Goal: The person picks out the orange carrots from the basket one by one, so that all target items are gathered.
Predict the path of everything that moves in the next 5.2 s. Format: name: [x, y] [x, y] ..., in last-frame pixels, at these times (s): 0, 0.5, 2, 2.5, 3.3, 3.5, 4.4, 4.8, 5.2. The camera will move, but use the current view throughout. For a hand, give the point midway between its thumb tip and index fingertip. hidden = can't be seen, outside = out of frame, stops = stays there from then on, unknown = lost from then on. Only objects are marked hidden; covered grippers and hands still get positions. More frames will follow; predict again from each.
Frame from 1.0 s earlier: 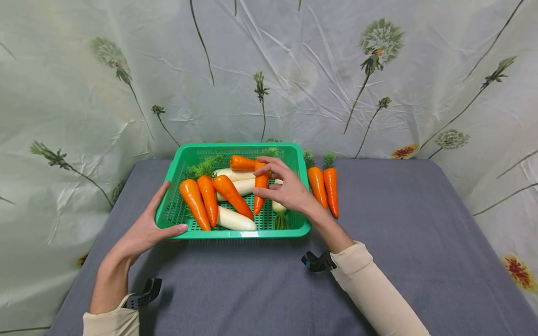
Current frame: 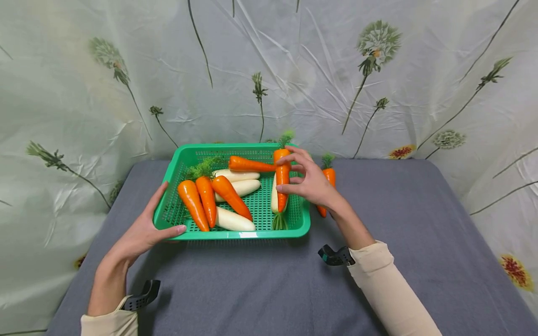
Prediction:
orange carrot with green top: [282, 175] [295, 173] [330, 174] [335, 179] [340, 186] stops
right hand: [275, 177] [287, 174] [324, 172] [330, 178] [336, 183] [337, 183] [337, 189] [339, 187] [342, 186]

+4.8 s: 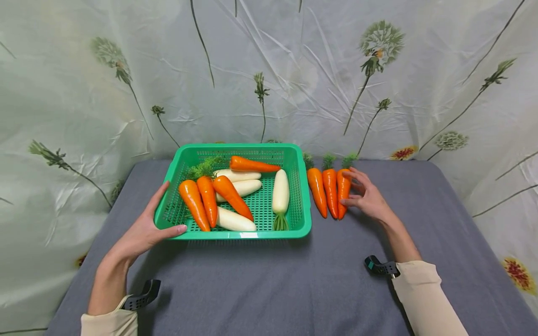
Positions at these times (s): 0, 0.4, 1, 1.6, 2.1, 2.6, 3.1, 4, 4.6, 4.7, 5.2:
right hand: [341, 188] [344, 187] [346, 182] [332, 178] [320, 177] [310, 177] [302, 177] [284, 181] [271, 186] [268, 186] [257, 188]

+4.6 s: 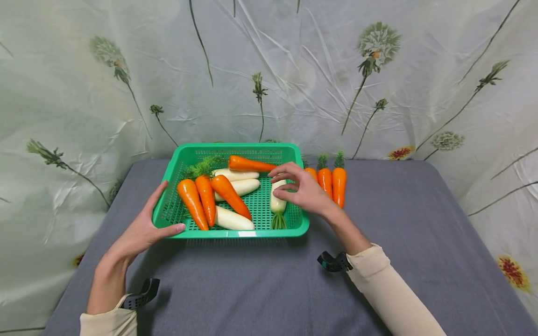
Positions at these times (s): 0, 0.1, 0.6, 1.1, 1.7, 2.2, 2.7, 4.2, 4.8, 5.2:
orange carrot with green top: [230, 194] [230, 194] [230, 194] [230, 194] [230, 194] [230, 194] [230, 193] [239, 189] [248, 181] [257, 173]
right hand: [269, 185] [267, 186] [256, 187] [247, 188] [238, 201] [234, 207] [232, 211] [239, 202] [246, 193] [254, 187]

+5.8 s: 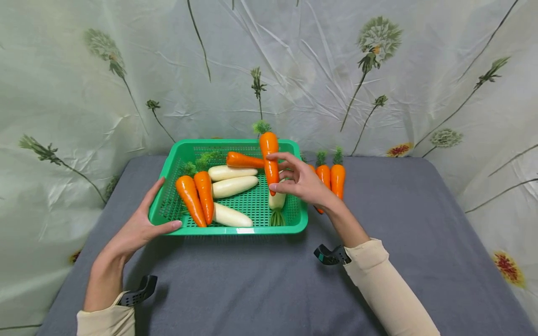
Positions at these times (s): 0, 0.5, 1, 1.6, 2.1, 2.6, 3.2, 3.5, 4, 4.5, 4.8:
orange carrot with green top: [271, 161] [283, 155] [296, 155] [309, 157] [323, 161] [336, 164] [346, 172] [349, 177] [353, 182] [352, 187] [353, 187]
right hand: [268, 172] [278, 167] [291, 166] [305, 169] [319, 171] [331, 174] [341, 182] [344, 186] [348, 192] stops

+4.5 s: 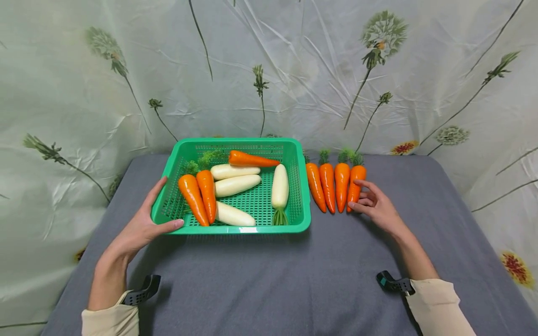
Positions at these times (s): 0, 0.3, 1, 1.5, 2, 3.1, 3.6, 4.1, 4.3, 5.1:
right hand: [351, 193] [350, 192] [350, 194] [350, 194] [347, 184] [310, 164] [292, 161] [278, 161] [273, 160] [261, 159]

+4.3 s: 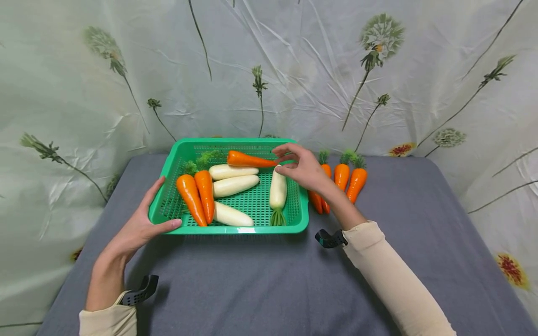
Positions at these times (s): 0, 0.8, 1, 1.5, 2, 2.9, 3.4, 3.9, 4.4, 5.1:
orange carrot with green top: [249, 161] [249, 161] [249, 161] [249, 161] [249, 161] [249, 161] [247, 160] [245, 166] [246, 159] [262, 148]
right hand: [271, 161] [259, 159] [259, 160] [259, 162] [260, 162] [256, 153] [252, 158] [253, 171] [253, 164] [264, 146]

